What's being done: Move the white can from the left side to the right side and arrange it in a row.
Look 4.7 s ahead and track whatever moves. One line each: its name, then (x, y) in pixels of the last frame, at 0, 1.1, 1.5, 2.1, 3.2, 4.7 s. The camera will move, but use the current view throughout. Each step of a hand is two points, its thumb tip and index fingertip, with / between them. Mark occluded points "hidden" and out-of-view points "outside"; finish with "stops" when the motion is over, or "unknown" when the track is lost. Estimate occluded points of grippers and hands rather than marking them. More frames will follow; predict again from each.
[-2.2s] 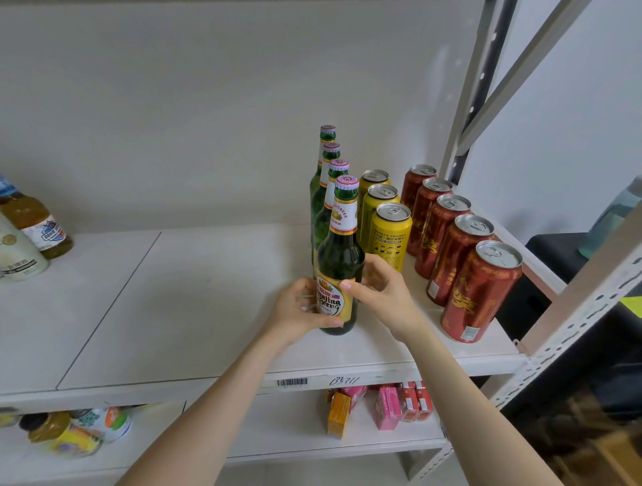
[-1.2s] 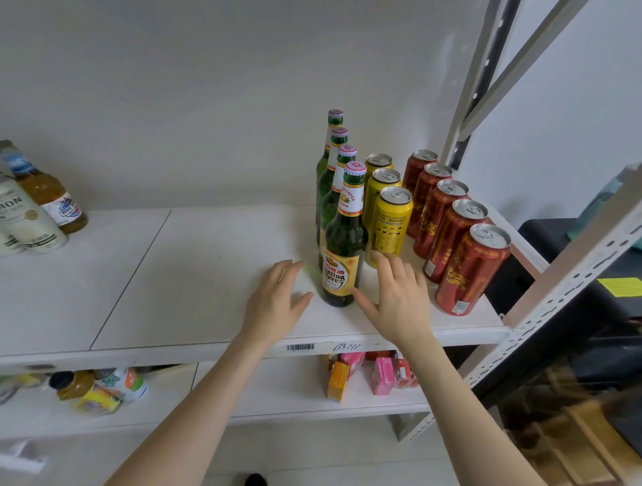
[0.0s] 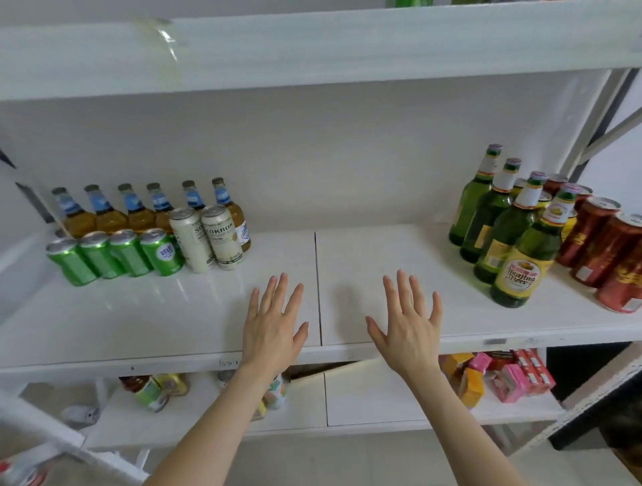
tall white can: (193, 240) (193, 240) (193, 240) (199, 239) (173, 269) (274, 318)
tall white can: (223, 236) (223, 236) (223, 236) (224, 236) (223, 263) (340, 336)
left hand: (303, 326)/(295, 287) (159, 275)/(148, 240) (188, 256)/(168, 227) (204, 245)/(181, 229) (180, 277)/(167, 245) (281, 314)/(270, 288)
right hand: (370, 316)/(391, 282) (200, 267)/(233, 240) (211, 245)/(238, 219) (214, 239)/(231, 227) (228, 258)/(237, 251) (347, 306)/(353, 292)

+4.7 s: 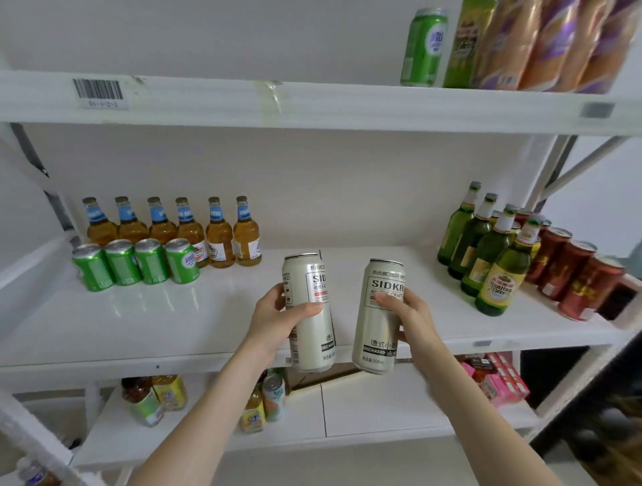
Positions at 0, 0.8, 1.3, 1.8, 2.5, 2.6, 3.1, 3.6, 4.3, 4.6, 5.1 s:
tall white can: (309, 312) (430, 266) (420, 243) (403, 237) (400, 245) (399, 245) (403, 250) (432, 260) (434, 250) stops
tall white can: (379, 316) (478, 271) (454, 242) (433, 233) (425, 236) (426, 237) (426, 227) stops
left hand: (320, 306)/(307, 286) (446, 264)/(424, 249) (430, 248)/(412, 232) (415, 245)/(396, 230) (409, 254)/(393, 237) (408, 255)/(393, 238) (409, 275)/(394, 258) (429, 291)/(419, 270) (433, 279)/(419, 264) (430, 278)/(420, 262) (425, 279)/(416, 262)
right hand: (377, 297)/(376, 291) (467, 257)/(466, 253) (442, 238)/(445, 234) (422, 231)/(427, 227) (414, 239)/(422, 231) (414, 240)/(421, 233) (426, 249)/(435, 245) (438, 262)/(436, 252) (435, 250)/(437, 243) stops

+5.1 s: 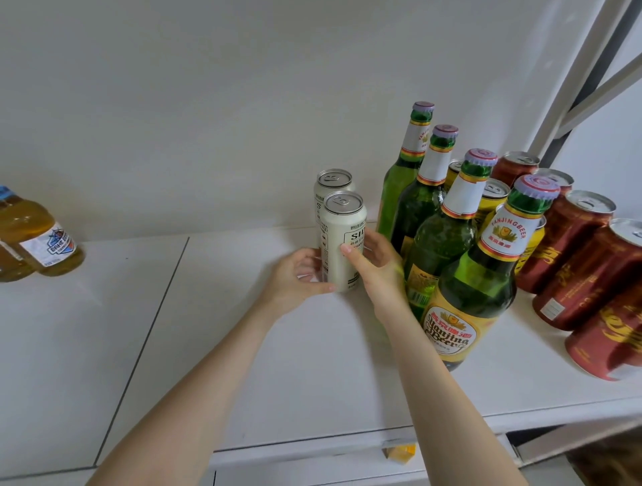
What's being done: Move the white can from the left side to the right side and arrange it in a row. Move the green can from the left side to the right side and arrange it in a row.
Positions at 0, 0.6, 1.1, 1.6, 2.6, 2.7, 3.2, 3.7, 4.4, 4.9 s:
left hand: (333, 290)/(325, 260) (263, 361)/(245, 330) outside/(114, 430) outside outside outside outside outside outside outside
right hand: (339, 245)/(352, 230) (328, 356)/(351, 309) (238, 475)/(265, 377) outside outside outside outside outside outside outside

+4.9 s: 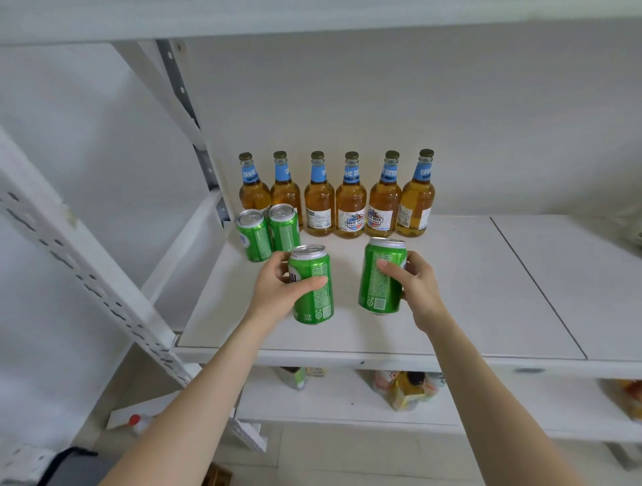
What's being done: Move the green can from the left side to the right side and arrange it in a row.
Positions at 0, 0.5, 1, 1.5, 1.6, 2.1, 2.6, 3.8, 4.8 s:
short green can: (382, 276) (419, 290) (537, 297) outside outside outside outside (608, 220) (605, 209)
short green can: (311, 284) (345, 297) (471, 305) (608, 295) (620, 284) outside (639, 235) (592, 233) outside
left hand: (323, 281)/(306, 256) (359, 289)/(340, 268) (489, 293)/(457, 269) (628, 289)/(584, 259) (639, 279)/(599, 251) outside/(641, 224) outside/(614, 215) (605, 245)/(573, 217) outside/(624, 261)
right hand: (378, 261)/(385, 256) (416, 273)/(421, 270) (539, 282)/(539, 277) outside outside outside outside (612, 220)/(616, 210) outside

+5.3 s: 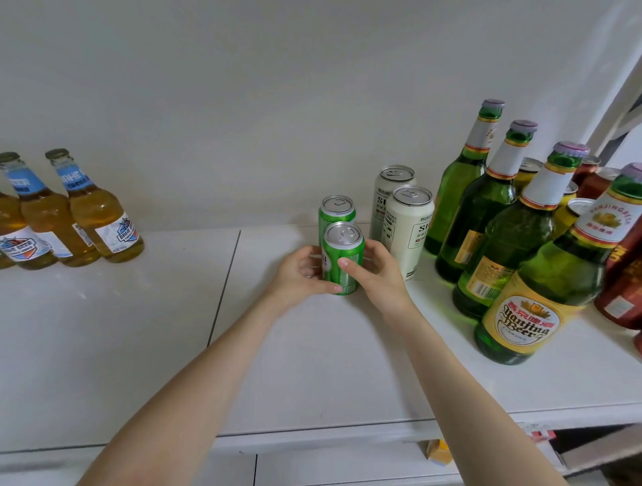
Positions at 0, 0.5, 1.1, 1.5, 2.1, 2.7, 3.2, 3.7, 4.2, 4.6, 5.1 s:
short green can: (342, 259) (339, 249) (339, 249) stops
left hand: (335, 293)/(326, 260) (333, 284)/(325, 252) (326, 285)/(321, 253) (287, 313)/(281, 281) (203, 434)/(196, 370) outside outside outside outside outside outside
right hand: (339, 260)/(351, 244) (337, 251)/(346, 236) (346, 257)/(354, 243) (355, 318)/(375, 282) (325, 426)/(343, 354) (77, 474)/(102, 389) outside outside outside outside outside

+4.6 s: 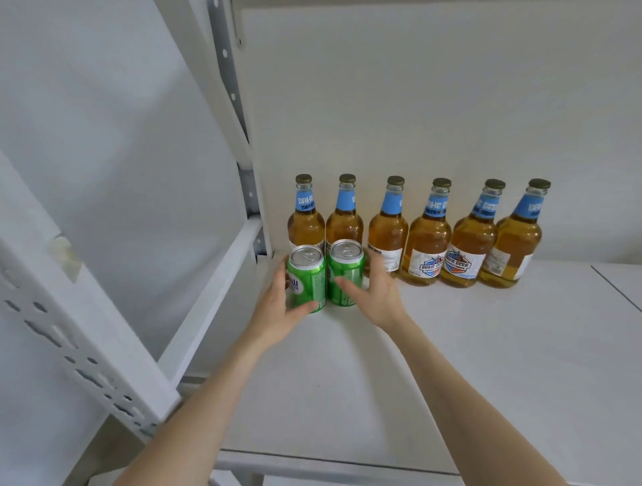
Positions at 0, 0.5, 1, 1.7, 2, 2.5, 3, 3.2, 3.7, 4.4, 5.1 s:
short green can: (345, 273) (347, 278) (376, 308) (482, 389) (614, 413) outside outside outside outside outside outside
short green can: (306, 279) (307, 281) (316, 315) (386, 392) (507, 418) outside outside outside outside outside outside
left hand: (319, 303)/(294, 253) (319, 303)/(302, 265) (333, 332)/(312, 298) (408, 416)/(373, 351) (541, 446)/(475, 364) outside outside outside outside outside outside
right hand: (336, 278)/(359, 249) (335, 278)/(352, 261) (372, 288)/(377, 280) (472, 358)/(475, 342) (603, 382)/(591, 359) outside outside outside outside outside outside

